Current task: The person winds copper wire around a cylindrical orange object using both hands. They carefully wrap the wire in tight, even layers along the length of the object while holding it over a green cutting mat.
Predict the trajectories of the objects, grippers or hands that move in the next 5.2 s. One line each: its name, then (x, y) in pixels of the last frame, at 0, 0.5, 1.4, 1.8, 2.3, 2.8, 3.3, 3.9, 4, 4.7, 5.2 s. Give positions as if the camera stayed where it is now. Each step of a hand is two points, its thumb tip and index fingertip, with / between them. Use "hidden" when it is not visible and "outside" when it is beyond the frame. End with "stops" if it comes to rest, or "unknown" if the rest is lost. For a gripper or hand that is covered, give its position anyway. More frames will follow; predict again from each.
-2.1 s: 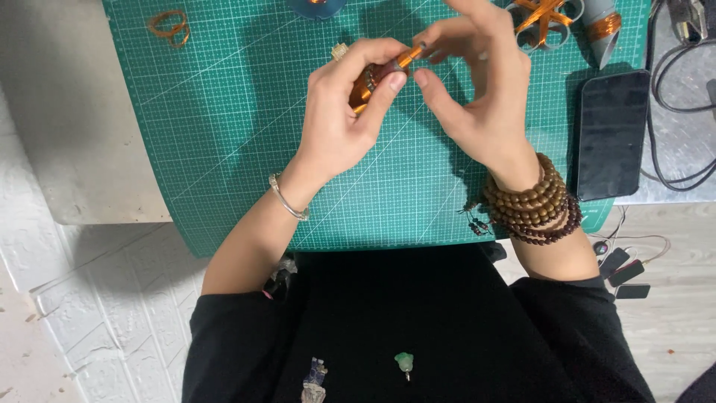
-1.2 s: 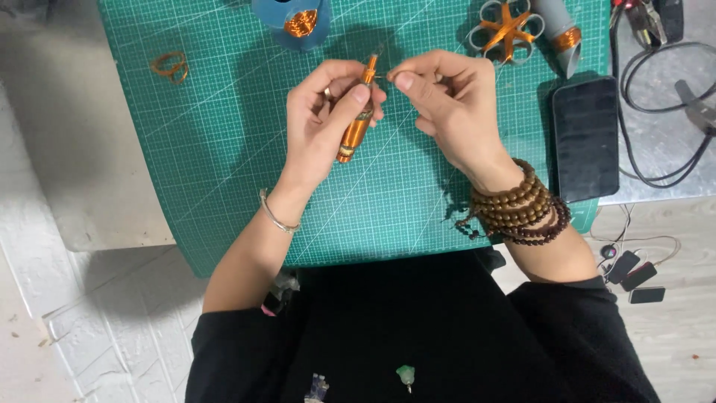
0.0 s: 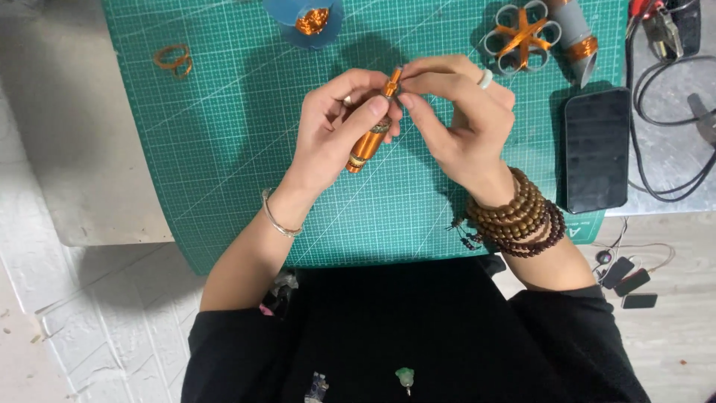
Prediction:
copper-wire-wrapped orange cylinder: (375, 123) (377, 127) (378, 132) (378, 136) (371, 113) stops
left hand: (383, 102)/(397, 89) (388, 109)/(403, 98) (386, 112)/(402, 105) (387, 115)/(405, 108) (393, 107)/(391, 91) (393, 109)/(390, 90) stops
right hand: (402, 94)/(405, 88) (402, 98)/(408, 94) (402, 104)/(409, 99) (403, 105)/(410, 102) (401, 99)/(407, 95) (404, 103)/(406, 98) (404, 104)/(404, 102) (399, 108)/(400, 102) (403, 107)/(403, 101) (396, 111)/(395, 104) (403, 98)/(402, 95)

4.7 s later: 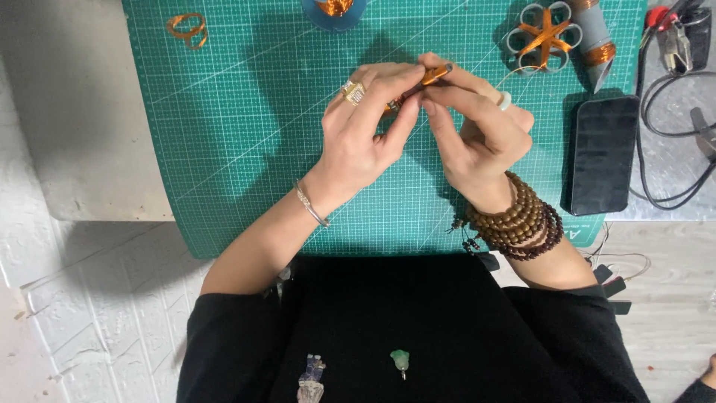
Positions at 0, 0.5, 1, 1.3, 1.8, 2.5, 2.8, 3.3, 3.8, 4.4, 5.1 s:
copper-wire-wrapped orange cylinder: (405, 95) (401, 97) (412, 116) (418, 119) (428, 117) (413, 115) (413, 114) (408, 92) (412, 93) (413, 97) (421, 82)
left hand: (417, 92)/(421, 74) (422, 95)/(419, 74) (424, 102)/(432, 85) (424, 103)/(432, 87) (418, 98)/(422, 88) (428, 96)/(443, 86) (430, 96)/(445, 84) (421, 90)/(424, 74) (429, 86)/(430, 76) (428, 85)/(427, 77) (422, 79)/(421, 68)
right hand: (428, 100)/(427, 93) (436, 87)/(435, 84) (440, 94)/(443, 89) (443, 96)/(447, 89) (463, 88)/(462, 85) (442, 87)/(443, 84) (440, 85)/(446, 80) (434, 80)/(440, 73) (435, 82)/(440, 74) (433, 81)/(439, 74) (449, 79)/(444, 72)

